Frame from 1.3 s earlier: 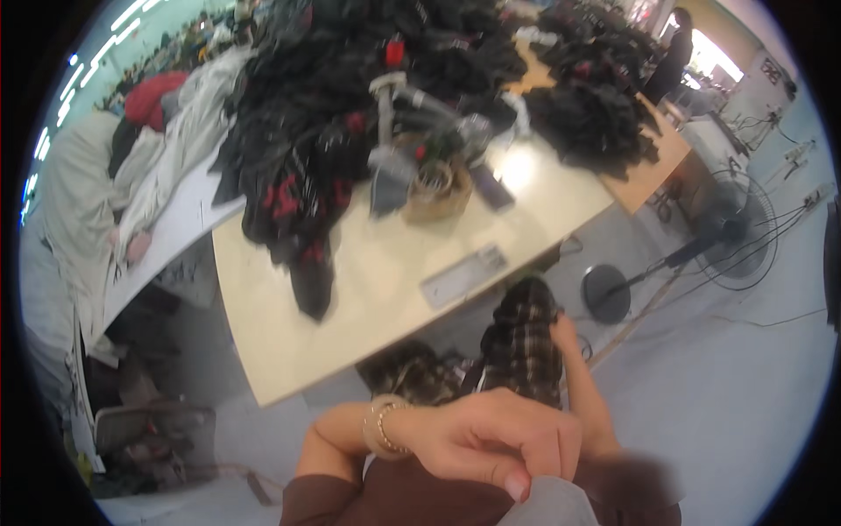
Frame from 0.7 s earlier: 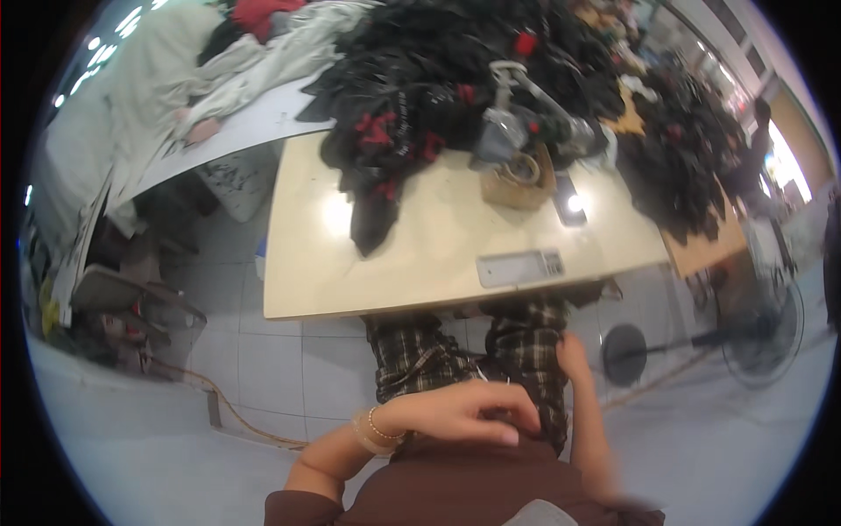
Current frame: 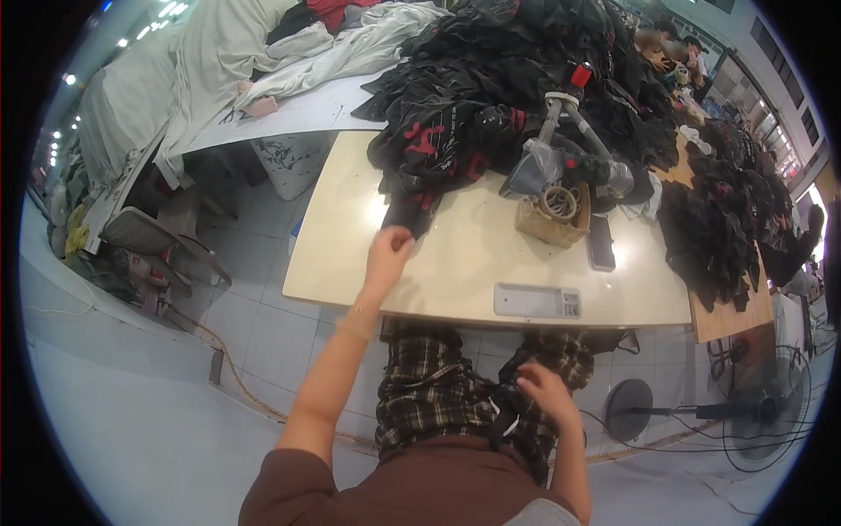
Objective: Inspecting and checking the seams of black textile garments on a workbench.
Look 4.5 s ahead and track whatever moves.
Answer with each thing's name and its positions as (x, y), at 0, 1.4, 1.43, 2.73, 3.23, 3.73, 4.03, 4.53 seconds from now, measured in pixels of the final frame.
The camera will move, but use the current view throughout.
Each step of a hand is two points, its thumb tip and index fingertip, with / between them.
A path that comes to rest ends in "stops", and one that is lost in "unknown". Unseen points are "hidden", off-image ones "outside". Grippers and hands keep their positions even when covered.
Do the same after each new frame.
black T-shirt with white print: (413, 204) (476, 356) (482, 358) (458, 333) (467, 333) (469, 338) (482, 331) (505, 319)
left hand: (412, 243)/(406, 236) (384, 264)/(407, 258) (394, 271)/(416, 268) (487, 365)/(484, 349) (448, 308)/(443, 294) (507, 311)/(520, 296) (501, 283)/(505, 271) (495, 245)/(494, 242)
right hand: (519, 382)/(522, 371) (538, 339)/(521, 323) (542, 341)/(526, 325) (533, 343)/(534, 324) (536, 283)/(528, 289) (525, 292)/(525, 294) (537, 274)/(526, 275) (554, 262)/(561, 244)

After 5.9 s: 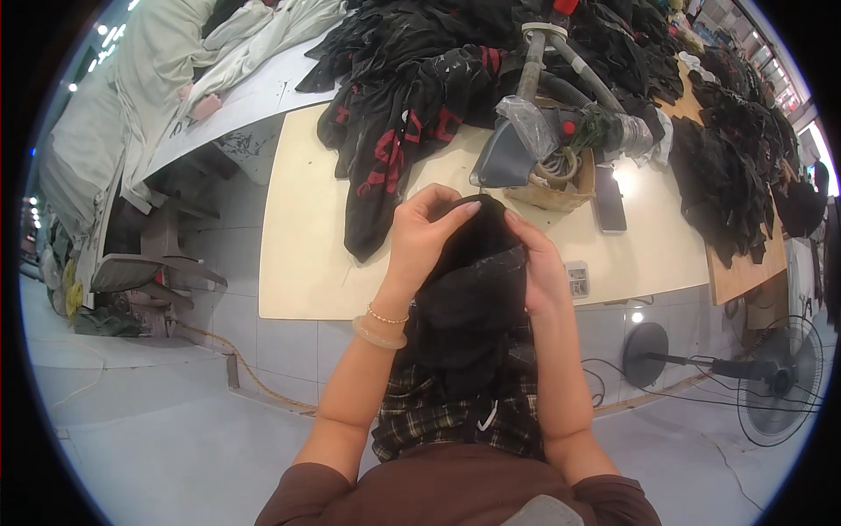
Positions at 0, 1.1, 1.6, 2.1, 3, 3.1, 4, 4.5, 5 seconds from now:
left hand: (471, 209)/(463, 208) (475, 198)/(465, 198) (478, 196)/(467, 200) (464, 198)/(454, 204) (483, 245)/(480, 221) (478, 248)/(477, 226) (478, 230)/(475, 220) (468, 207)/(467, 196) (468, 203)/(468, 194)

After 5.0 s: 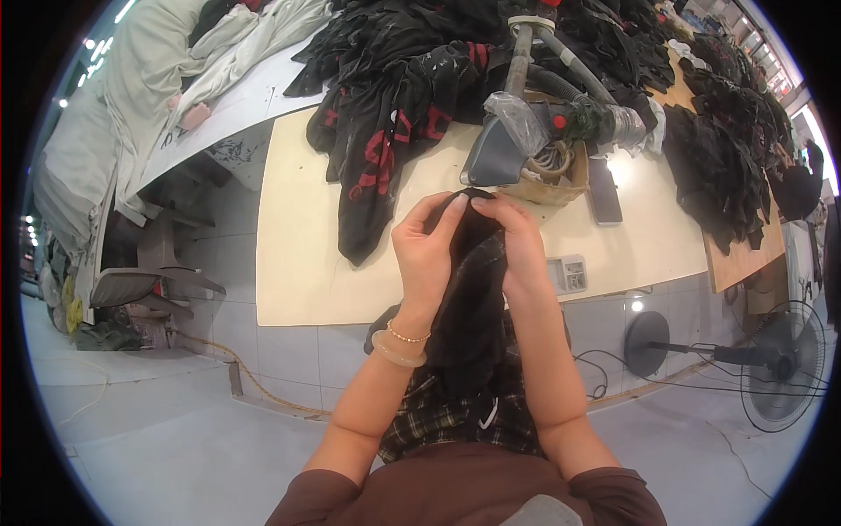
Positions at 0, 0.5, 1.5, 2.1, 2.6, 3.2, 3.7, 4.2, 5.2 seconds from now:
right hand: (480, 202)/(472, 200) (477, 199)/(465, 197) (485, 205)/(472, 199) (497, 216)/(483, 210) unknown

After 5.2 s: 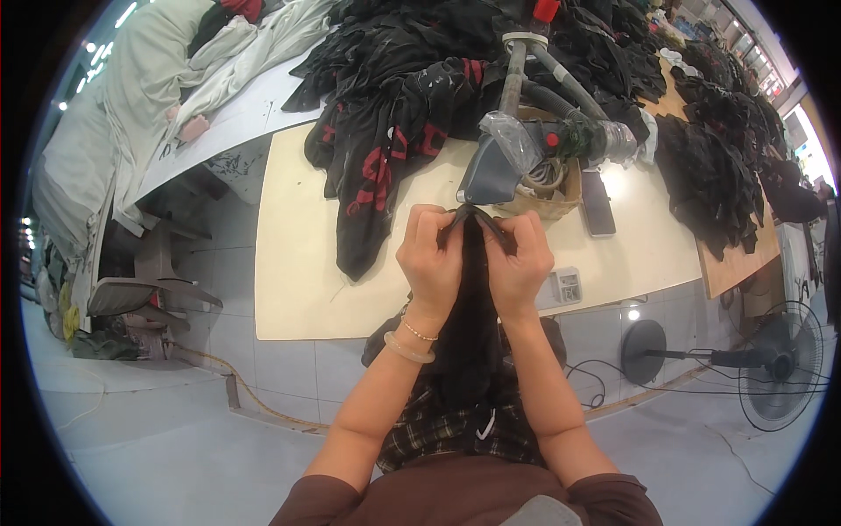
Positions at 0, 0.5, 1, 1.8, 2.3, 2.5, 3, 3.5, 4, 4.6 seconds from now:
black T-shirt with white print: (468, 318) (469, 320) (468, 321) (480, 311) (489, 327) (478, 322) (460, 321) (473, 319) (501, 307) (482, 306)
left hand: (457, 220)/(450, 218) (456, 229)/(449, 231) (459, 221)/(450, 229) (506, 387)/(512, 357) (363, 327)/(367, 313) (323, 327)/(319, 313) (356, 305)/(351, 310) (377, 278)/(377, 280) (420, 260)/(448, 277) (444, 264)/(488, 281)
right hand: (484, 225)/(501, 229) (490, 233)/(506, 236) (484, 225)/(499, 231) (578, 248)/(581, 247) (649, 248)/(648, 236) (669, 238)/(668, 225) (581, 288)/(576, 298) (553, 304)/(560, 313) (654, 245)/(645, 251) (484, 289)/(503, 272)

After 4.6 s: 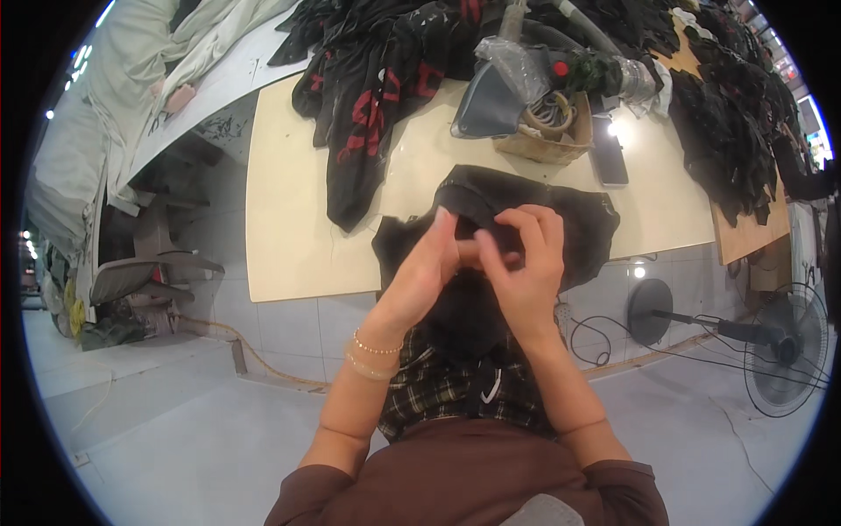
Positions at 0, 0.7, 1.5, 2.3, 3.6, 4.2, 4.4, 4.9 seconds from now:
black T-shirt with white print: (486, 256) (480, 267) (477, 285) (477, 278) (476, 269) (474, 267) (473, 260) (473, 260)
left hand: (441, 208)/(493, 228) (452, 200)/(466, 195) (484, 248)/(463, 242) (469, 204)/(470, 196) (468, 200)/(460, 179) (459, 189)/(456, 173) (459, 178)/(455, 163) (455, 156)/(448, 150)
right hand: (488, 236)/(510, 218) (529, 204)/(518, 191) (501, 224)/(501, 214) (496, 230)/(508, 200) (487, 203)/(493, 181) (476, 201)/(481, 184) (471, 185)/(479, 172) (472, 161)/(482, 158)

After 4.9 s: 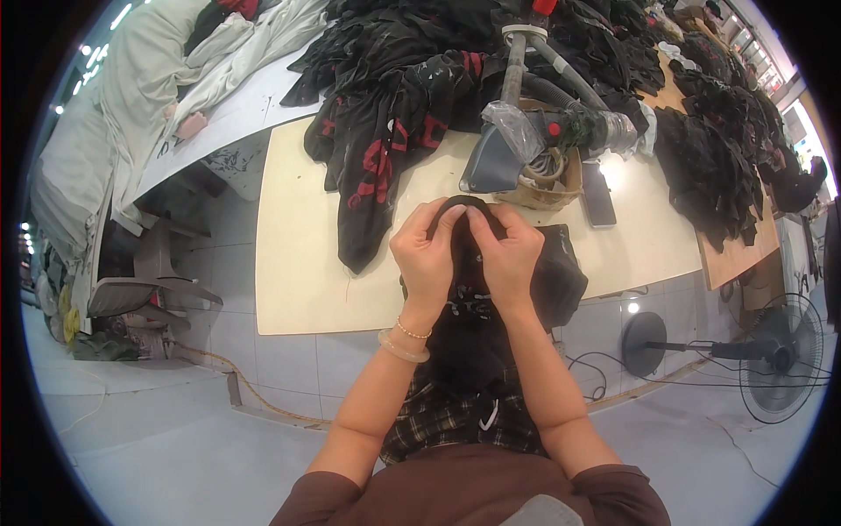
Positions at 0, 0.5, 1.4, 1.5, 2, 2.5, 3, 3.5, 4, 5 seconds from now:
black T-shirt with white print: (473, 300) (473, 299) (473, 299) (474, 299) (477, 303) (468, 319) (486, 307) (492, 296) (486, 307) (486, 304)
left hand: (457, 207)/(451, 201) (459, 205)/(453, 198) (462, 205)/(458, 198) (462, 204)/(458, 197) (442, 257)/(421, 217) (411, 280)/(414, 266) (428, 236)/(442, 233) (468, 252)/(457, 233) (474, 245)/(469, 251) (473, 248)/(472, 240)
right hand: (473, 212)/(481, 209) (475, 209)/(485, 212) (478, 206)/(486, 212) (478, 207)/(486, 212) (517, 251)/(529, 232) (473, 301)/(481, 260) (560, 248)/(544, 241) (545, 224)/(528, 219) (481, 251)/(478, 238) (510, 213)/(500, 220)

